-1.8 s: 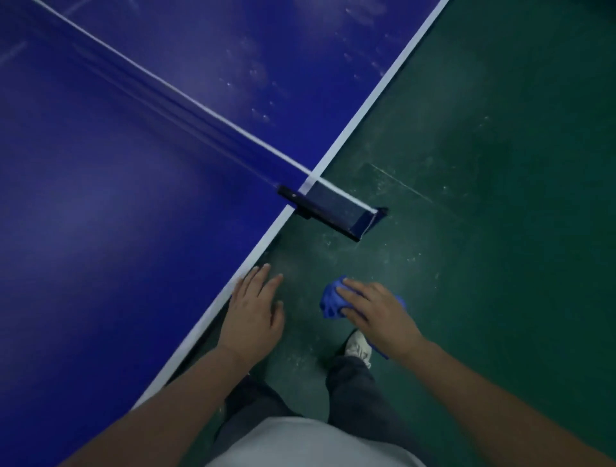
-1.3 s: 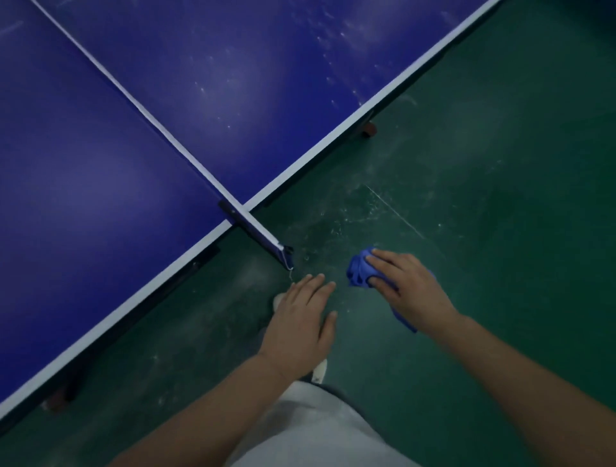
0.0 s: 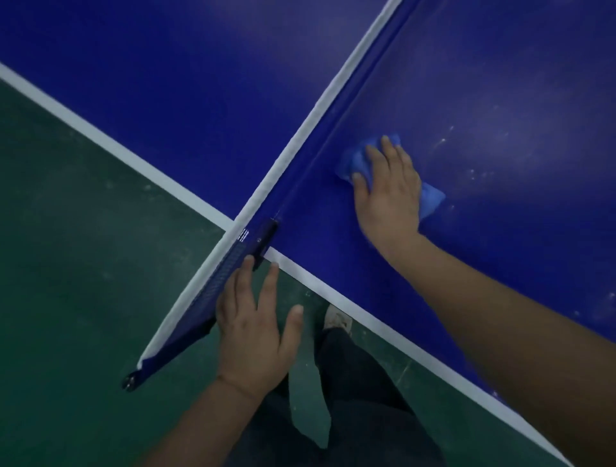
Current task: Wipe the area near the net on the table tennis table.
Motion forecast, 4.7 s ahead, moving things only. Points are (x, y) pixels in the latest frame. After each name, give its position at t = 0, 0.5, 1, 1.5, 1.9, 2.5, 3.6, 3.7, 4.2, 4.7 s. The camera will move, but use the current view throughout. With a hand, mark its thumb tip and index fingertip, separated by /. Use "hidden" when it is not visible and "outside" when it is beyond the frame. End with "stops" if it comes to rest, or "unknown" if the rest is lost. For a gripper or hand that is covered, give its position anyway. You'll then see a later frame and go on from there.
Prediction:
blue cleaning rag: (385, 178) (331, 185) (315, 244) (364, 183) (364, 206) (500, 158) (432, 106) (436, 88) (453, 35) (546, 59)
left hand: (293, 303)/(271, 267) (286, 304)/(259, 267) (284, 301)/(258, 266) (276, 303)/(253, 264) (281, 304)/(257, 269) (340, 277)/(314, 236) (363, 209)/(337, 172) (358, 206)/(329, 168) (358, 210)/(339, 173) (355, 215)/(344, 179)
right hand: (360, 173)/(372, 149) (301, 200)/(298, 194) (290, 279)/(285, 260) (332, 180)/(332, 158) (343, 226)/(329, 196) (480, 149)/(490, 123) (396, 121)/(390, 94) (399, 93)/(400, 64) (416, 37)/(420, 12) (512, 45)/(531, 21)

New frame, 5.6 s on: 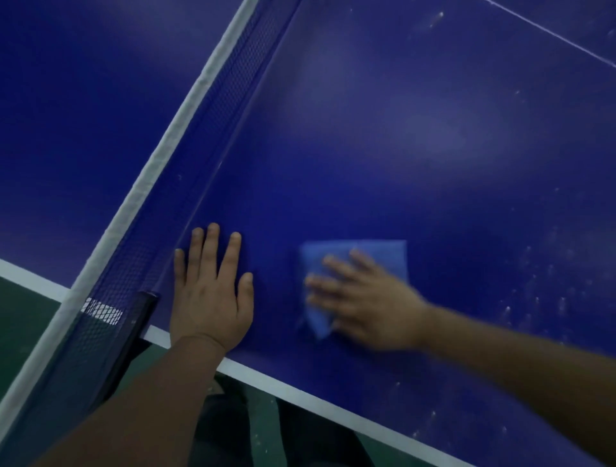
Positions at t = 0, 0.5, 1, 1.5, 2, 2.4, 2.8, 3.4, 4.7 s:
blue cleaning rag: (352, 279) (327, 300) (322, 305) (316, 326) (322, 345) (433, 399) (482, 385) (391, 268) (448, 113)
right hand: (337, 318)/(312, 291) (294, 331)/(278, 295) (276, 314)/(288, 278) (270, 324)/(288, 290) (278, 353)/(292, 317) (409, 366)/(440, 348) (463, 343)/(497, 332) (348, 260)/(364, 229) (416, 103)/(425, 77)

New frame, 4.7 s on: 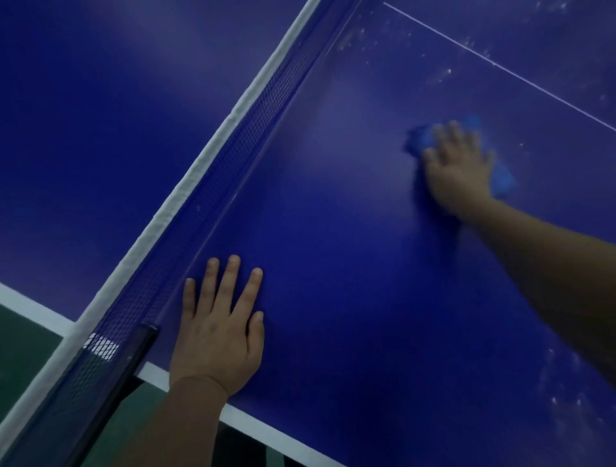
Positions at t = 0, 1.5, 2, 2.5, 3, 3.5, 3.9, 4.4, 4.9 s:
blue cleaning rag: (460, 162) (488, 132) (477, 78) (378, 111) (371, 57) (370, 72) (377, 23) (404, 17) (444, 43)
left hand: (255, 311)/(250, 267) (333, 148)/(318, 113) (324, 156)/(316, 129) (324, 160)/(317, 133) (323, 162)/(317, 135) (323, 164)/(316, 134) (324, 147)/(315, 131) (325, 148)/(315, 133) (323, 164)/(317, 131)
right hand: (429, 151)/(438, 127) (456, 123)/(466, 103) (449, 61)/(462, 45) (343, 128)/(335, 106) (342, 72)/(337, 55) (342, 92)/(333, 72) (347, 22)/(354, 25) (375, 3)/outside (421, 23)/(431, 9)

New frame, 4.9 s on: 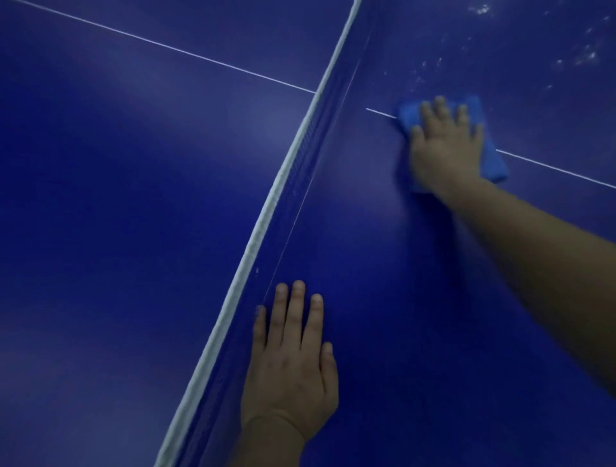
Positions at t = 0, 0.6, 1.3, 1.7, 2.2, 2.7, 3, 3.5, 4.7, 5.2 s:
blue cleaning rag: (450, 143) (391, 140) (524, 168) (409, 185) (413, 251) (472, 372) (614, 220) (614, 241) outside outside
left hand: (322, 345)/(309, 296) (321, 341)/(309, 295) (321, 340)/(310, 292) (321, 339)/(309, 292) (326, 339)/(308, 294) (328, 338)/(308, 290) (335, 341)/(323, 294) stops
right hand: (417, 128)/(426, 104) (359, 136)/(361, 108) (501, 145)/(521, 124) (376, 188)/(372, 159) (380, 281)/(366, 245) (448, 408)/(418, 366) (573, 208)/(577, 174) (573, 230)/(574, 193) (590, 354)/(578, 310) (595, 435)/(581, 381)

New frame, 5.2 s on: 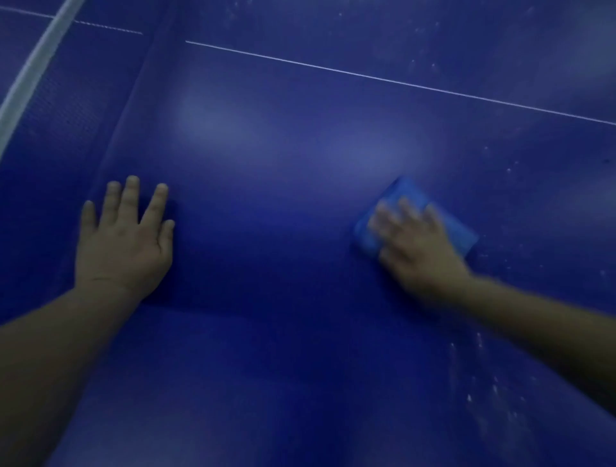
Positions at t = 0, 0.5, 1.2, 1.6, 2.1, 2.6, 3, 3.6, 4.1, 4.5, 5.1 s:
blue cleaning rag: (414, 231) (444, 187) (417, 143) (411, 126) (535, 146) (544, 154) (459, 199) (442, 212) (482, 371) (448, 379) (506, 434)
left hand: (165, 222)/(150, 187) (311, 262)/(288, 220) (306, 269)/(298, 232) (304, 269)/(296, 231) (307, 269)/(298, 231) (307, 266)/(297, 230) (308, 265)/(298, 228) (306, 262)/(296, 223) (301, 263)/(291, 225) (305, 263)/(291, 225) (325, 271)/(306, 230)
right hand: (379, 250)/(368, 217) (407, 187)/(407, 160) (384, 152)/(380, 129) (385, 115)/(390, 96) (516, 125)/(535, 116) (518, 132)/(533, 119) (430, 216)/(417, 193) (418, 189)/(434, 171) (458, 335)/(484, 318) (414, 356)/(432, 333) (477, 397)/(500, 378)

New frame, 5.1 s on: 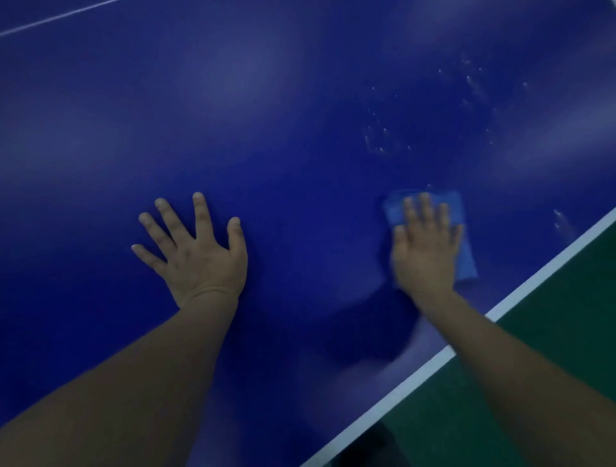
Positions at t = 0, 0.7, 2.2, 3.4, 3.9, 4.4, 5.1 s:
blue cleaning rag: (429, 237) (472, 260) (291, 151) (505, 230) (500, 235) (519, 231) (359, 178)
left hand: (234, 221)/(192, 197) (261, 239)/(237, 201) (312, 235)/(278, 196) (318, 237)/(299, 202) (318, 237)/(299, 203) (318, 237)/(299, 201) (315, 242)/(299, 211)
right hand: (401, 228)/(410, 203) (447, 239)/(465, 217) (263, 163)/(254, 134) (488, 210)/(503, 192) (484, 215)/(500, 196) (497, 209)/(511, 192) (346, 208)/(324, 184)

